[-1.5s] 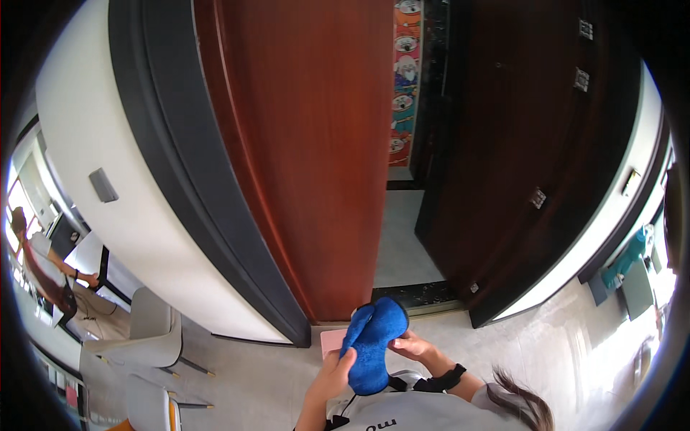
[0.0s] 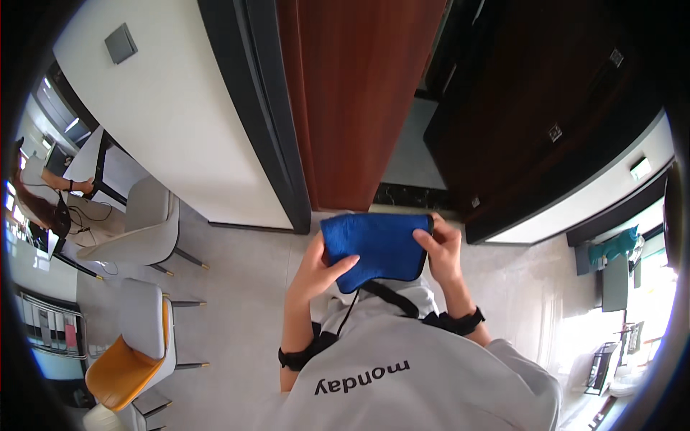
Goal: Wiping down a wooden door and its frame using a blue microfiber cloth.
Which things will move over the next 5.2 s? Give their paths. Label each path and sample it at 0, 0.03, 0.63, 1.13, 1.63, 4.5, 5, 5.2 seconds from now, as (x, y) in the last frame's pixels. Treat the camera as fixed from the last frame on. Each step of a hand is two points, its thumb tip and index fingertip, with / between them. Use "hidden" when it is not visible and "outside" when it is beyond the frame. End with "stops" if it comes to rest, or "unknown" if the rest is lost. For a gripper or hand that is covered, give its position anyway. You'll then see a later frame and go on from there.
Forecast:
blue microfiber cloth: (376, 248) (375, 253) (367, 254) (370, 254) (481, 83) hidden hidden hidden
left hand: (355, 260)/(347, 231) (356, 260)/(347, 229) (325, 235)/(334, 223) (360, 203)/(350, 194) (314, 50)/(302, 41) unknown
right hand: (412, 240)/(412, 236) (413, 238)/(412, 235) (425, 277)/(422, 275) (357, 244)/(345, 248) (476, 92)/(466, 85) unknown

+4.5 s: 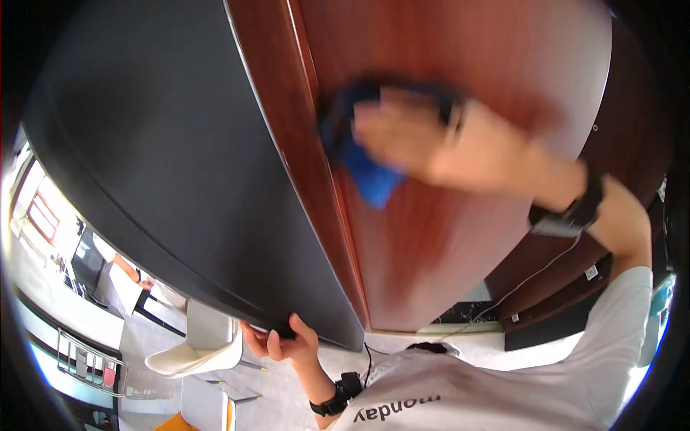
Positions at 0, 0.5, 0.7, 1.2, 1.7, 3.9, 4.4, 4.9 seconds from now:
blue microfiber cloth: (372, 131) (361, 44) (355, 11) outside outside (424, 99) outside outside
left hand: (290, 316)/(270, 333) (297, 317)/(259, 328) (300, 305)/(268, 311) (349, 226)/(348, 218) (339, 213)/(338, 208) (338, 216)/(343, 203) (343, 211)/(345, 199) (366, 192)/(358, 183)

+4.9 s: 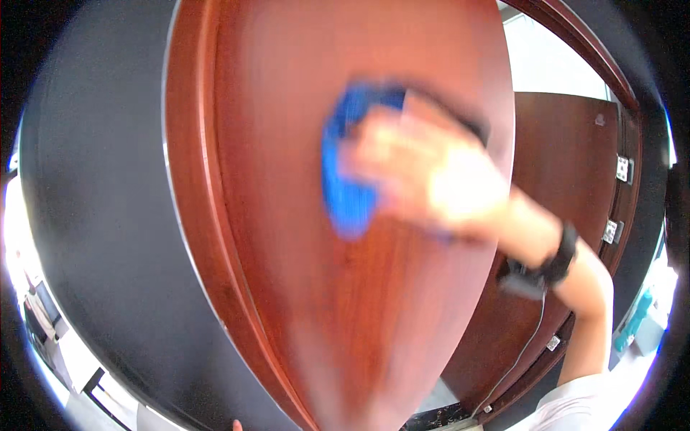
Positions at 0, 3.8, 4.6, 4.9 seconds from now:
blue microfiber cloth: (377, 151) (415, 369) (423, 288) (366, 379)
left hand: outside/(237, 422) (225, 414)/(224, 400) (225, 413)/(232, 400) (225, 414)/(233, 400)
right hand: (398, 185)/(375, 155) (413, 384)/(409, 384) (414, 312)/(399, 298) (373, 388)/(357, 383)

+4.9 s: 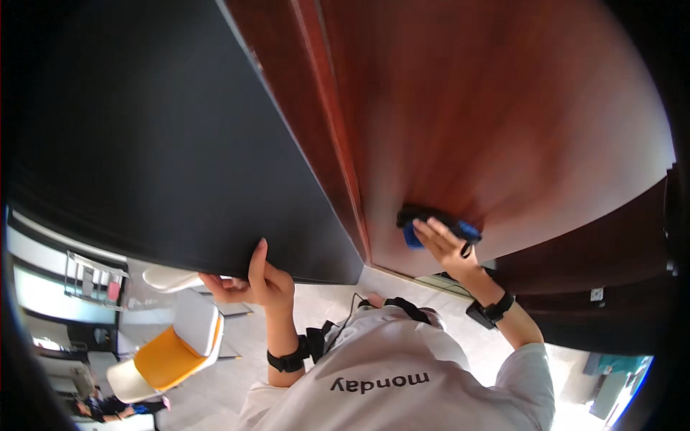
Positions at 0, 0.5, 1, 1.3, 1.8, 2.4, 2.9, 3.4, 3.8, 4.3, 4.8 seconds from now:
blue microfiber cloth: (437, 227) (382, 124) (424, 143) (294, 22) (337, 129) (362, 197) (322, 139) (294, 75) (349, 190) (205, 14) (304, 239)
left hand: (247, 260)/(260, 240) (253, 271)/(253, 249) (277, 253)/(279, 244) (269, 260)/(278, 245) (274, 256)/(289, 239) (292, 245)/(251, 259) (286, 245)/(215, 263) (266, 272)/(221, 258) (295, 272)/(235, 262) (273, 274)/(207, 260) (257, 283)/(202, 256)
right hand: (440, 243)/(425, 229) (368, 159)/(350, 122) (429, 169)/(415, 138) (280, 87)/(259, 48) (335, 156)/(318, 124) (353, 220)/(349, 202) (297, 186)/(287, 154) (280, 137)/(292, 70) (324, 214)/(333, 184) (200, 79)/(186, 1) (298, 267)/(285, 249)

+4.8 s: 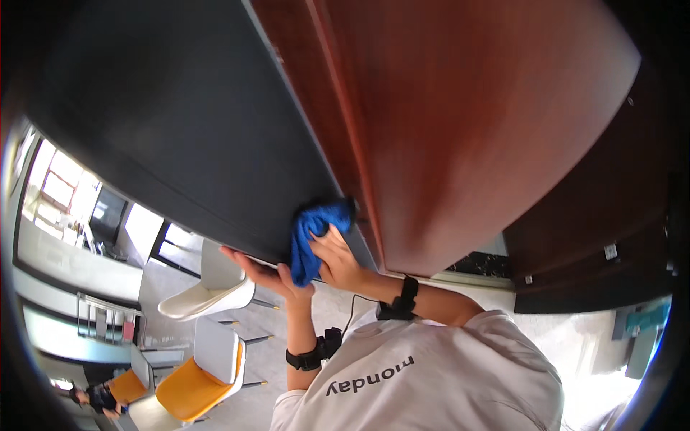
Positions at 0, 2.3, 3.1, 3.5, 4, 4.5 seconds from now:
blue microfiber cloth: (319, 232) hidden (559, 139) (483, 228) (562, 107) (445, 215)
left hand: (284, 267)/(231, 251) (300, 239)/(237, 254) (300, 237)/(244, 252) (296, 237)/(238, 257) (308, 235)/(246, 252) (325, 240)/(263, 246)

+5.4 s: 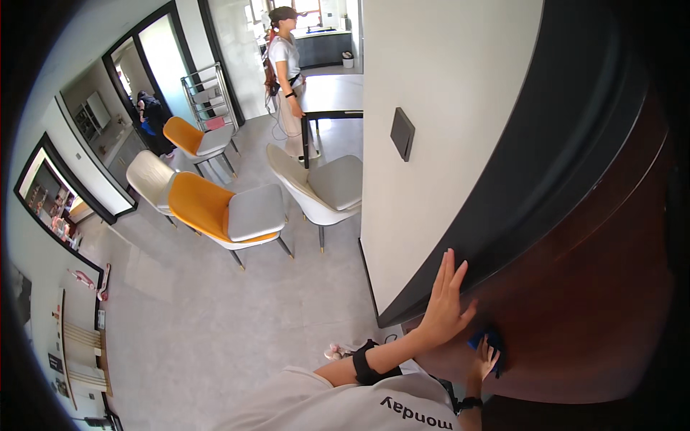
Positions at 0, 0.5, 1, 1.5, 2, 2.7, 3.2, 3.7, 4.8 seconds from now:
blue microfiber cloth: (487, 348) (542, 366) (587, 380) (543, 362) (543, 347) (539, 379) hidden (516, 390) (493, 375)
left hand: (473, 298)/(464, 260) (468, 290)/(457, 254) (478, 294)/(460, 255) (337, 189)/(300, 160) (383, 238)/(390, 221) (492, 266)/(484, 198) (480, 246)/(440, 183) (497, 241)/(473, 182) unknown
right hand: (477, 354)/(484, 340) (539, 371)/(552, 362) (572, 379)/(587, 374) (540, 364)/(550, 357) (538, 352)/(549, 338) (532, 376)/(551, 372) unknown

